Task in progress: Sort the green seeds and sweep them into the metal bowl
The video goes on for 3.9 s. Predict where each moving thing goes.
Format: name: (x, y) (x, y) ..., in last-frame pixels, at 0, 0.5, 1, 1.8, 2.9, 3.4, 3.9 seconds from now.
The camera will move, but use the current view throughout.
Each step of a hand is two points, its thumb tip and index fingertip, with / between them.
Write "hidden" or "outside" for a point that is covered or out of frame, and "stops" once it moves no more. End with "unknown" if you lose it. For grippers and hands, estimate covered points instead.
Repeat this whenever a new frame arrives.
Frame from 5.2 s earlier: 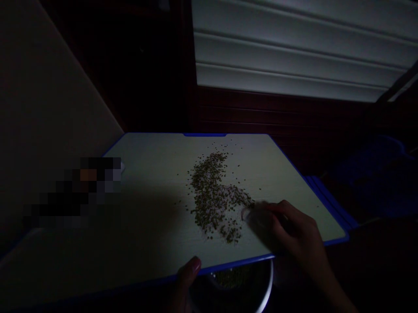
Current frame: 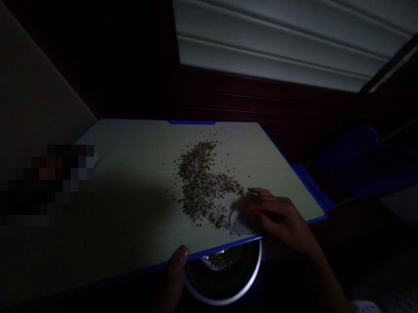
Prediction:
small white brush with red handle: (244, 218) (243, 223) (241, 219) (245, 208) (243, 220) (240, 227) (243, 211)
right hand: (253, 216)/(242, 214) (254, 221)/(241, 219) (251, 218)/(240, 216) (257, 207)/(245, 201) (254, 217)/(241, 215) (251, 224)/(237, 223) (255, 211)/(242, 205)

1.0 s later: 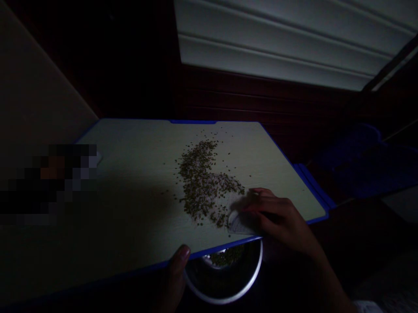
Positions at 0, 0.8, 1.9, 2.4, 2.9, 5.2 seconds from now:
small white brush with red handle: (242, 218) (246, 207) (244, 219) (241, 226) (244, 210) (244, 207)
right hand: (252, 217)/(241, 215) (258, 207)/(246, 200) (255, 217)/(242, 214) (253, 224)/(239, 222) (256, 210)/(243, 204) (255, 207)/(244, 201)

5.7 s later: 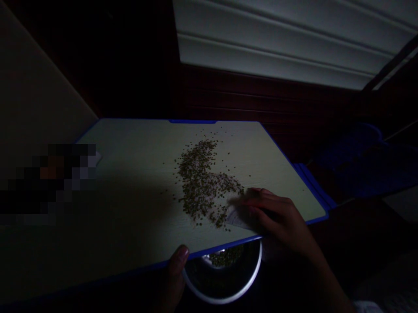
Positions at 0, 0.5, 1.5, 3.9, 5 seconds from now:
small white brush with red handle: (240, 214) (241, 222) (238, 223) (238, 223) (239, 209)
right hand: (251, 212)/(238, 204) (251, 220)/(237, 216) (248, 222)/(236, 219) (248, 219)/(236, 217) (252, 208)/(238, 200)

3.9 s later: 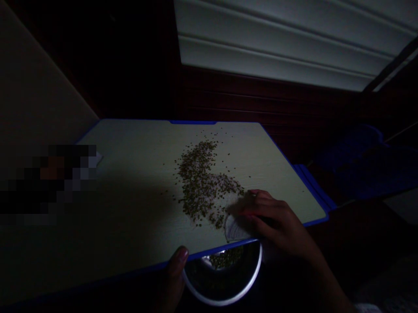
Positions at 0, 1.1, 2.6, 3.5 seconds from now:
small white brush with red handle: (238, 224) (239, 210) (239, 216) (238, 215)
right hand: (248, 220)/(236, 218) (252, 209)/(238, 202) (251, 213)/(238, 210) (249, 213)/(244, 207)

